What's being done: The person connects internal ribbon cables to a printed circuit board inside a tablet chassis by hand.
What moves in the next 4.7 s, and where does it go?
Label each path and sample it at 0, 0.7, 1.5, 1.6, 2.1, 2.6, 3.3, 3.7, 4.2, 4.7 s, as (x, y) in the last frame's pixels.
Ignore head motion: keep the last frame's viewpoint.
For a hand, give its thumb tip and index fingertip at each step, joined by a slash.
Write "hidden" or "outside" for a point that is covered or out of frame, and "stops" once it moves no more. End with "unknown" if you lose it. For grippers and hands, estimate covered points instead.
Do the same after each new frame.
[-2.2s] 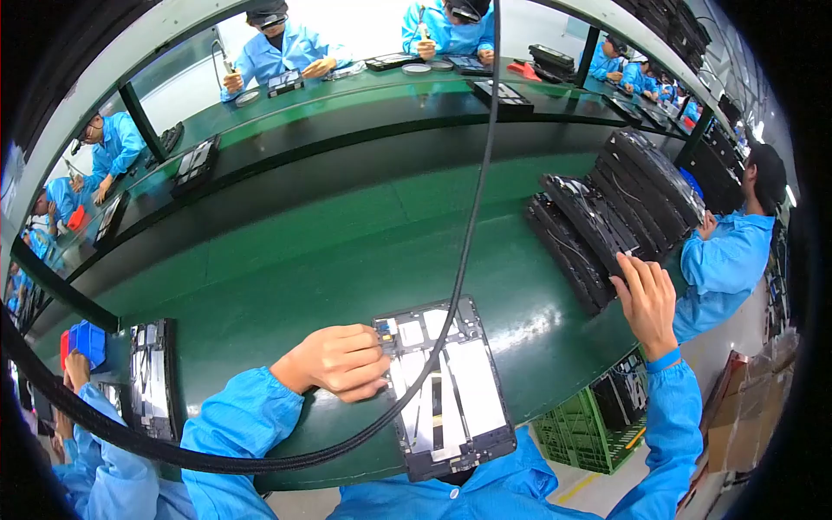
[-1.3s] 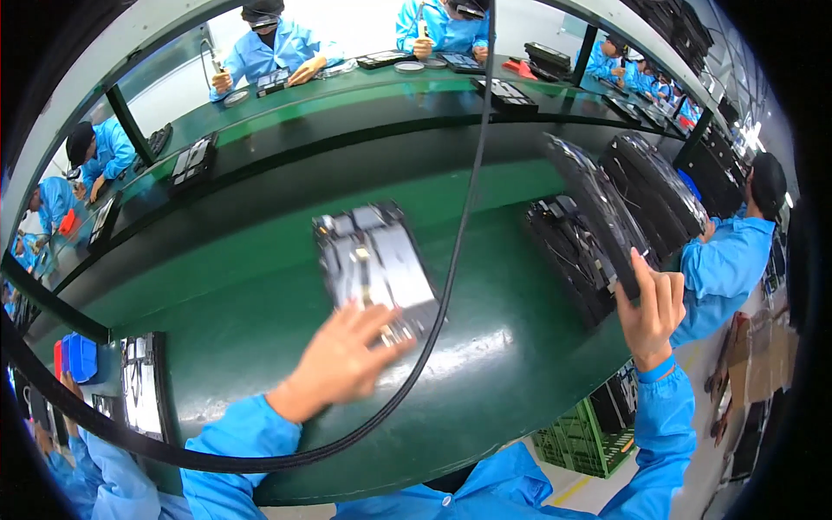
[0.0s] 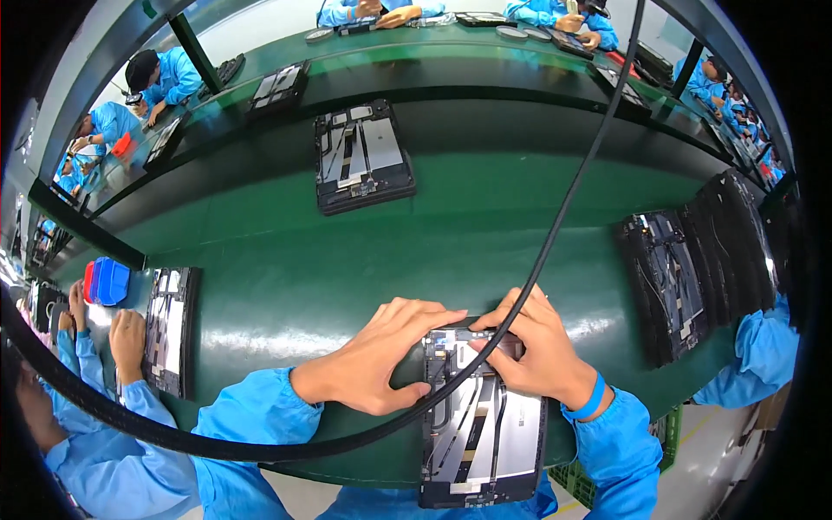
open tablet chassis with ribbon cables: (484, 413) (481, 407) (486, 404) (491, 402) (493, 399) (496, 396) (492, 395) (494, 395) (498, 395) (505, 397)
left hand: (419, 386)/(462, 313) (422, 387)/(478, 323) (426, 394)/(438, 378) (432, 399)/(442, 383) (436, 404)/(444, 377) (432, 402)/(445, 376) (485, 457)/(512, 422) (513, 454)/(523, 409) (524, 449)/(527, 403) (531, 448)/(532, 406)
right hand: (476, 344)/(481, 330) (498, 376)/(502, 368) (500, 370)/(510, 364) (503, 369)/(512, 363) (512, 384)/(513, 376) (520, 372)/(524, 365) (548, 365)/(550, 356) (554, 368)/(555, 360) stops

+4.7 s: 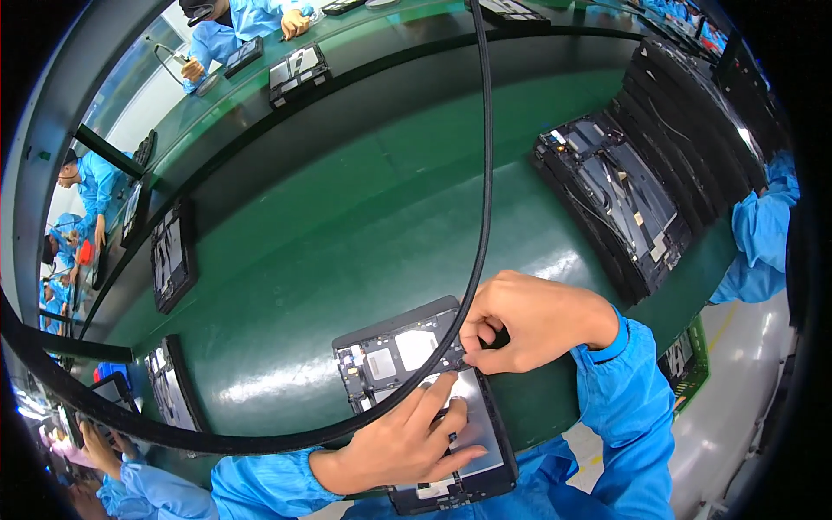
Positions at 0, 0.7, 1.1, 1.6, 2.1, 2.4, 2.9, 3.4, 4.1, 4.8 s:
open tablet chassis with ribbon cables: (425, 404) (430, 405) (431, 407) (432, 409) (439, 409) (441, 411) (444, 410) (444, 406) (436, 406) (433, 407)
left hand: (478, 446)/(461, 406) (463, 433)/(457, 400) (463, 431)/(451, 398) (473, 430)/(455, 408) (484, 428)/(466, 405) (480, 425)/(465, 400) (393, 479)/(399, 462) (395, 493)/(400, 475) (385, 470)/(384, 447) (379, 456)/(380, 443)
right hand: (480, 361)/(483, 352) (449, 358)/(451, 345) (446, 359)/(448, 346) (481, 371)/(447, 314) (486, 373)/(452, 310) (484, 372)/(454, 312) (436, 439)/(419, 429) (431, 428)/(423, 426) (422, 418)/(395, 412) (394, 397)/(375, 401)

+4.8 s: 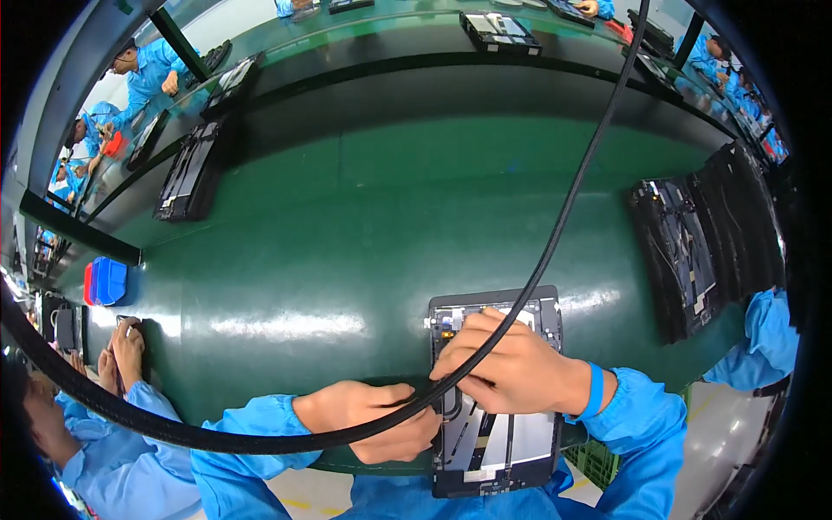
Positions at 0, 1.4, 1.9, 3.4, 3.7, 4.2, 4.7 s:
open tablet chassis with ribbon cables: (495, 393) (514, 366) (504, 373) (509, 390) (488, 199) (311, 128) (311, 128)
open tablet chassis with ribbon cables: (676, 253) (676, 253) (676, 253) (674, 244) (669, 247) (675, 235) (689, 215)
left hand: (419, 435)/(425, 421) (430, 383)/(425, 363) (428, 378)/(434, 353) (461, 468)/(500, 447) (450, 274)/(476, 236) (387, 221)/(405, 181) (372, 255)/(389, 219)
right hand: (458, 375)/(444, 375) (458, 350)/(436, 316) (462, 355)/(446, 317) (665, 314)/(692, 280) (672, 318)/(698, 278) (673, 317)/(674, 296) (709, 293)/(707, 266)

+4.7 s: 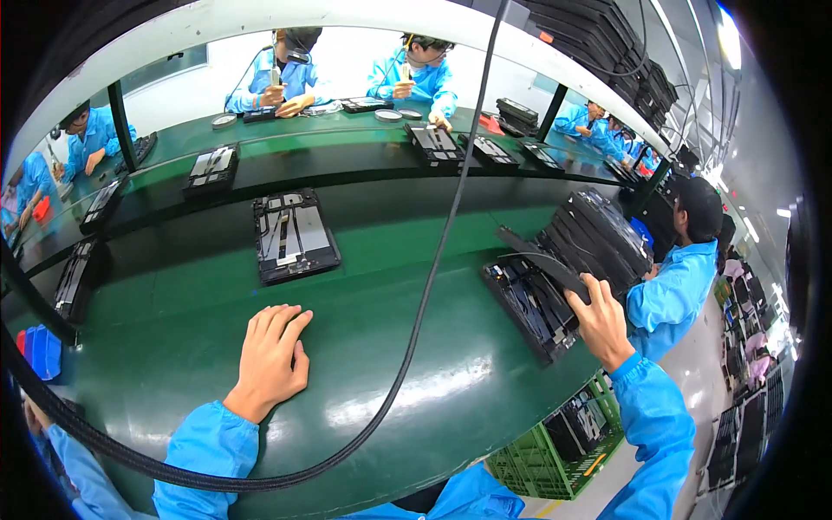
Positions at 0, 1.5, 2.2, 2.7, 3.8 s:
open tablet chassis with ribbon cables: (546, 264) (413, 428) (426, 426) (428, 420) (434, 406)
left hand: (295, 347)/(307, 316) (354, 392)/(376, 344) (359, 418)/(373, 387) (381, 432)/(392, 377) (379, 426)/(394, 374)
right hand: (580, 310)/(569, 292) (399, 344)/(400, 340) (410, 379)/(409, 362) (418, 403)/(424, 395) (423, 400)/(435, 392)

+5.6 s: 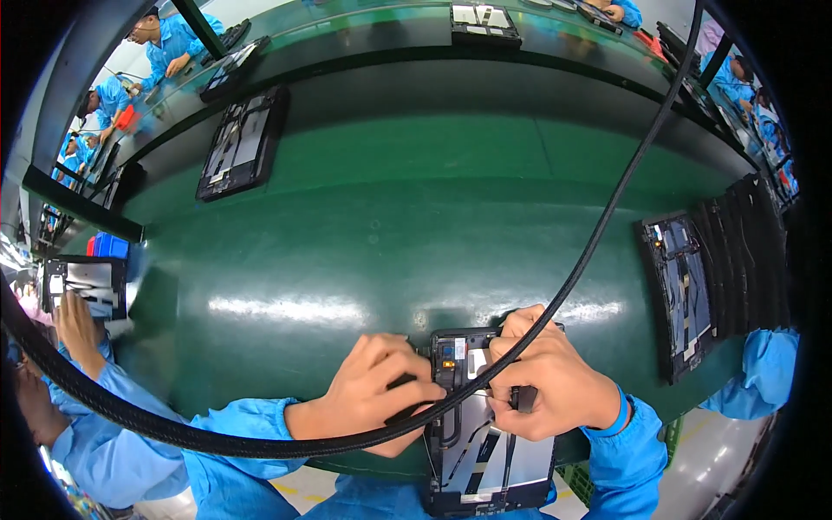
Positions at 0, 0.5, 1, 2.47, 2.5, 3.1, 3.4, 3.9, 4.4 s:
left hand: (420, 409)/(444, 386) (419, 419)/(437, 396) (443, 436)/(447, 389) (448, 433)/(506, 424) (450, 439)/(513, 430) (468, 437)/(519, 405) (472, 443)/(518, 409) (484, 441)/(504, 419) (480, 434)/(492, 413)
right hand: (504, 412)/(518, 406) (501, 410)/(513, 404) (499, 405)/(512, 400) (552, 378)/(569, 369) (551, 378)/(570, 369) (560, 385)/(570, 376) (561, 386)/(571, 377) (537, 356)/(544, 351) (524, 357)/(530, 346)

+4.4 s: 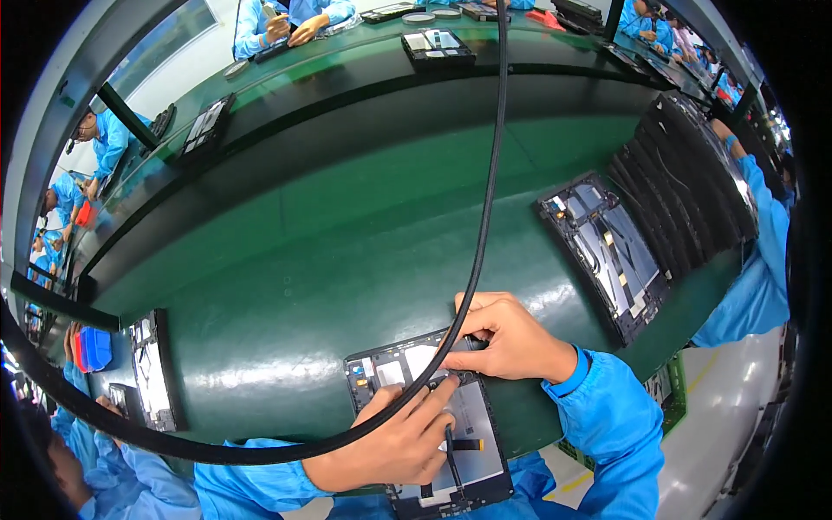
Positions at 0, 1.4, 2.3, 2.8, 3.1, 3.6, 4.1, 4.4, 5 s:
left hand: (426, 445)/(429, 423) (358, 400)/(376, 386) (370, 424)/(356, 392) (370, 453)/(357, 455) (373, 485)/(388, 479) (390, 510)/(374, 477) (382, 487)/(373, 450) (388, 483)/(378, 452) (377, 480)/(371, 446)
right hand: (439, 365)/(442, 354) (477, 358)/(459, 332) (453, 398)/(430, 393) (415, 465)/(411, 451) (402, 449)/(397, 441) (397, 439)/(378, 439) (401, 431)/(382, 430) (393, 429)/(376, 425) (368, 417)/(370, 406)

